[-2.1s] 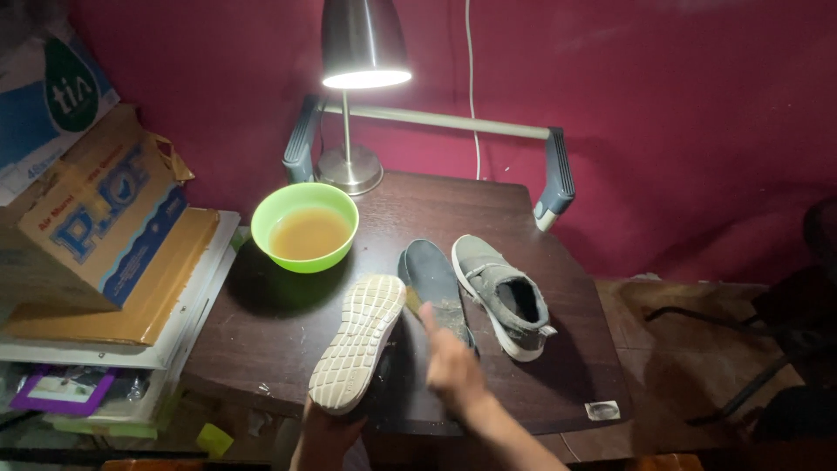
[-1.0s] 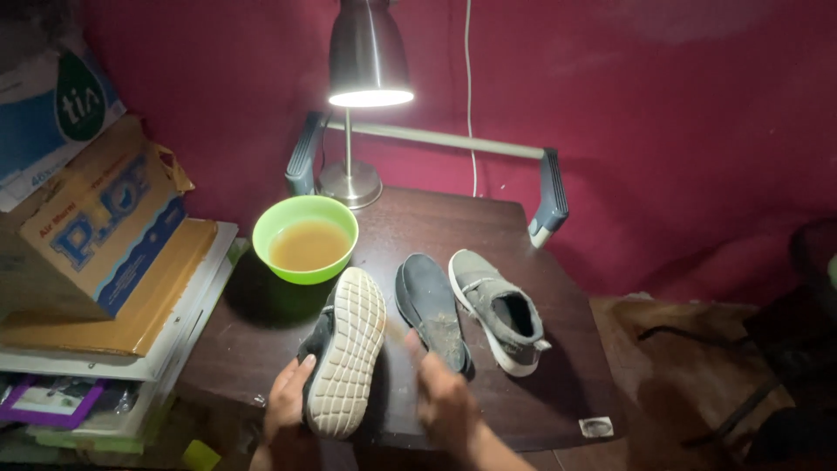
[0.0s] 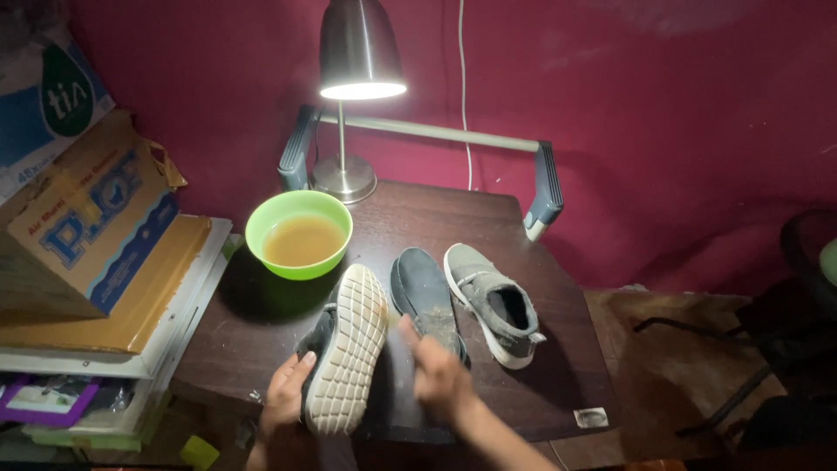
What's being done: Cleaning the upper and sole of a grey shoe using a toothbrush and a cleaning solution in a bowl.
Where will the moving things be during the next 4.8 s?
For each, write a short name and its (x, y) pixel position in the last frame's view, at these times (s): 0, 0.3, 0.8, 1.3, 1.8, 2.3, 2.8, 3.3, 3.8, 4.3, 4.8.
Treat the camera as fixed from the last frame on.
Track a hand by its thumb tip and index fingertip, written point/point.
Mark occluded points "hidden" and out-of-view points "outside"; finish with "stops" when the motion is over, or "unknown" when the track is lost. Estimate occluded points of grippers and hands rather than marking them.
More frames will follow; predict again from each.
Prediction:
grey slip-on shoe with white sole: (345, 349) (350, 352) (364, 321) (374, 337) (334, 334) (347, 342) (358, 340) (354, 343) (347, 335) (352, 336) (352, 345)
yellow toothbrush: (396, 321) (391, 339) (463, 306) (440, 313) (402, 339) (405, 300) (361, 342) (379, 317) (413, 287) (409, 288) (399, 304)
left hand: (313, 353)/(328, 350) (320, 354)/(334, 351) (361, 381)/(348, 371) (388, 341)/(367, 369) (333, 343)/(342, 365) (365, 376)/(365, 402) (379, 375)/(375, 398) (367, 370)/(369, 393) (337, 361)/(349, 350) (341, 360)/(353, 347) (366, 372)/(360, 396)
right hand: (424, 357)/(402, 320) (407, 369)/(392, 332) (453, 348)/(465, 322) (454, 348)/(449, 309) (440, 398)/(412, 343) (450, 349)/(413, 306) (398, 361)/(374, 345) (419, 339)/(389, 321) (446, 328)/(420, 293) (445, 338)/(419, 295) (439, 352)/(410, 310)

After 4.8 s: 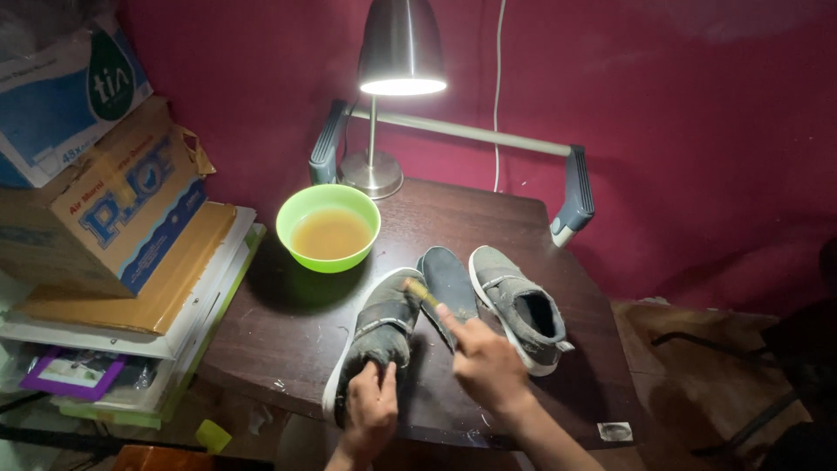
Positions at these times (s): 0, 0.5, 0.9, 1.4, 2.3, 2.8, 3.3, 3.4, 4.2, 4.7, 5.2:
grey slip-on shoe with white sole: (378, 338) (393, 345) (393, 347) (386, 336) (378, 335) (378, 336) (384, 335) stops
yellow toothbrush: (429, 300) (441, 306) (408, 337) (407, 332) (446, 298) (449, 294) (446, 288) (427, 301) (457, 293) (451, 308) (410, 337)
left hand: (391, 365)/(384, 389) (421, 382)/(415, 387) (421, 394)/(414, 393) (390, 366)/(396, 378) (356, 348)/(352, 352) (355, 342)/(342, 353) (366, 344)/(356, 354) (372, 352)/(377, 350) (383, 366)/(390, 356) (376, 361)/(381, 349) (385, 364)/(395, 356)
right hand: (468, 351)/(440, 306) (484, 350)/(451, 313) (467, 373)/(419, 344) (448, 365)/(420, 343) (485, 352)/(457, 308) (484, 350)/(459, 302) (480, 335)/(452, 296) (464, 348)/(434, 307) (487, 353)/(466, 304) (489, 365)/(462, 318) (451, 381)/(423, 343)

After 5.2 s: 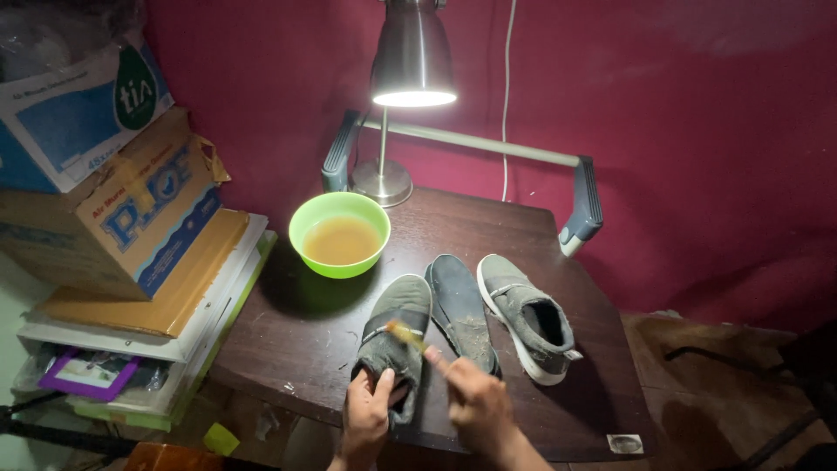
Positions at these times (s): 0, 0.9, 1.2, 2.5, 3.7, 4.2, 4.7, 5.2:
grey slip-on shoe with white sole: (391, 344) (382, 342) (375, 340) (377, 340) (398, 343) (393, 341) stops
yellow toothbrush: (416, 343) (433, 342) (440, 339) (408, 363) (423, 351) (424, 398) (409, 402) (400, 409)
left hand: (391, 370)/(401, 362) (374, 361)/(380, 352) (358, 361)/(358, 355) (379, 368)/(384, 353) (333, 327)/(406, 329) (318, 321)/(397, 328) (310, 323)/(382, 329) (363, 339)/(387, 342)
right hand: (456, 388)/(429, 350) (464, 398)/(444, 353) (467, 396)/(450, 352) (447, 387)/(425, 370) (478, 380)/(441, 357) (504, 439)/(444, 405) (443, 435)/(426, 410) (437, 445)/(421, 418)

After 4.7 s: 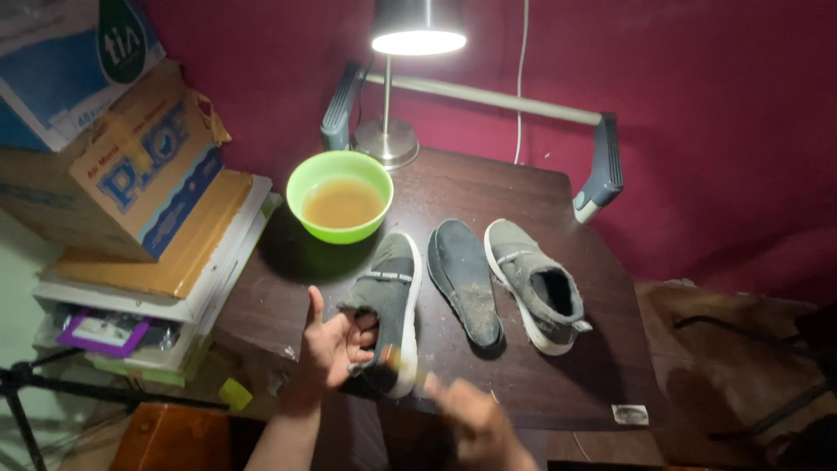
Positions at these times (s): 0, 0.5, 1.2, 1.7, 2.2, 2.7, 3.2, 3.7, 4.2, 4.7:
grey slip-on shoe with white sole: (387, 305) (391, 304) (379, 308) (373, 307) (374, 312) (385, 311) (379, 311) (375, 309) (372, 313) (357, 318)
yellow toothbrush: (411, 372) (402, 378) (400, 384) (395, 374) (416, 310) (445, 280) (455, 269) (450, 267) (443, 275) (512, 276)
left hand: (309, 290)/(385, 297) (364, 307)/(389, 311) (336, 296)/(380, 311) (328, 296)/(378, 306) (350, 313)/(382, 315) (383, 338)/(383, 321) (377, 339)/(377, 317) (370, 337)/(351, 333) (370, 339)/(376, 312) (349, 351)/(361, 313)
right hand: (445, 405)/(427, 381) (439, 414)/(423, 387) (453, 406)/(423, 388) (450, 407)/(415, 379) (463, 345)/(431, 319) (480, 325)/(454, 290) (484, 316)/(462, 280) (485, 323)/(460, 279) (473, 317)/(448, 285) (523, 341)/(505, 348)

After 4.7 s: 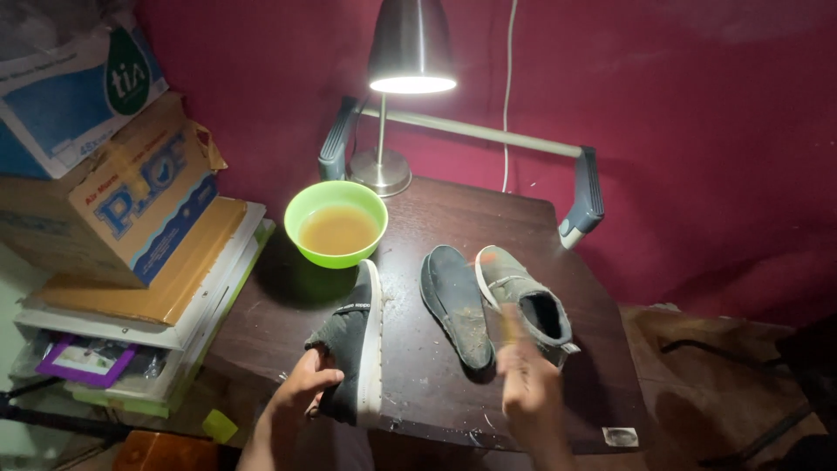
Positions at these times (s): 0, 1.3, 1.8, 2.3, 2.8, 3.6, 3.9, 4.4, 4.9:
grey slip-on shoe with white sole: (353, 341) (352, 339) (366, 338) (373, 337) (381, 338) (386, 339) (384, 345) stops
yellow toothbrush: (505, 301) (430, 327) (404, 325) (439, 299) (413, 349) (406, 354) (410, 349) (409, 348) (455, 293)
left hand: (346, 373)/(357, 336) (339, 361)/(329, 344) (351, 387)/(336, 338) (349, 378)/(345, 331) (352, 376)/(357, 330) (385, 385)/(387, 360) (387, 388)/(393, 364) (383, 390)/(407, 381) (381, 390)/(407, 375)
right hand: (515, 364)/(499, 371) (451, 356)/(436, 330) (458, 353)/(419, 333) (492, 329)/(454, 304) (464, 367)/(431, 354) (452, 392)/(425, 362) (459, 389)/(426, 355) (463, 380)/(426, 353) (503, 350)/(470, 303)

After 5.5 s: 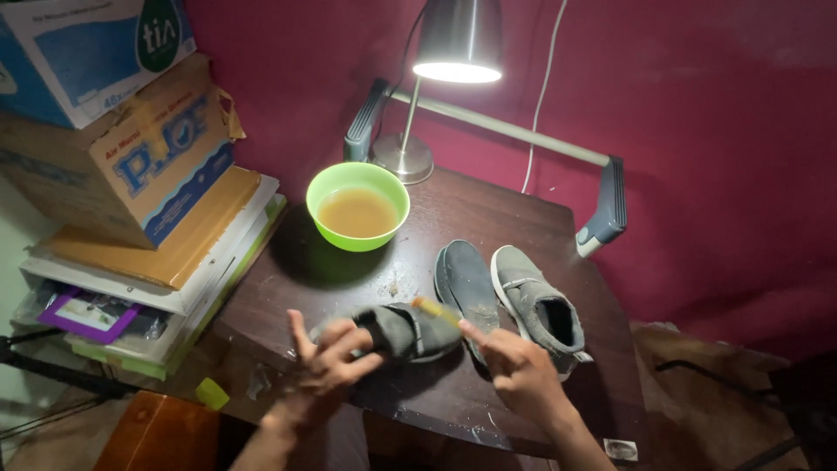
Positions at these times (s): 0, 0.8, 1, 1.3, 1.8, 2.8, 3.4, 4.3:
grey slip-on shoe with white sole: (392, 334) (376, 356) (373, 359) (374, 364) (377, 370) (380, 381) (380, 379) (354, 365)
yellow toothbrush: (445, 315) (415, 313) (412, 315) (424, 309) (444, 313) (435, 333) (464, 321) (430, 337)
left hand: (366, 376)/(384, 361) (352, 347)/(354, 345) (347, 347)/(358, 323) (345, 344)/(361, 329) (353, 345)/(365, 339) (368, 371)/(381, 358) (364, 369)/(374, 360) (335, 338)/(340, 333)
right hand: (509, 373)/(463, 325) (450, 376)/(431, 327) (449, 373)/(424, 328) (456, 366)/(439, 324) (474, 373)/(455, 330) (477, 389)/(454, 344) (494, 370)/(478, 332) (461, 382)/(444, 350)

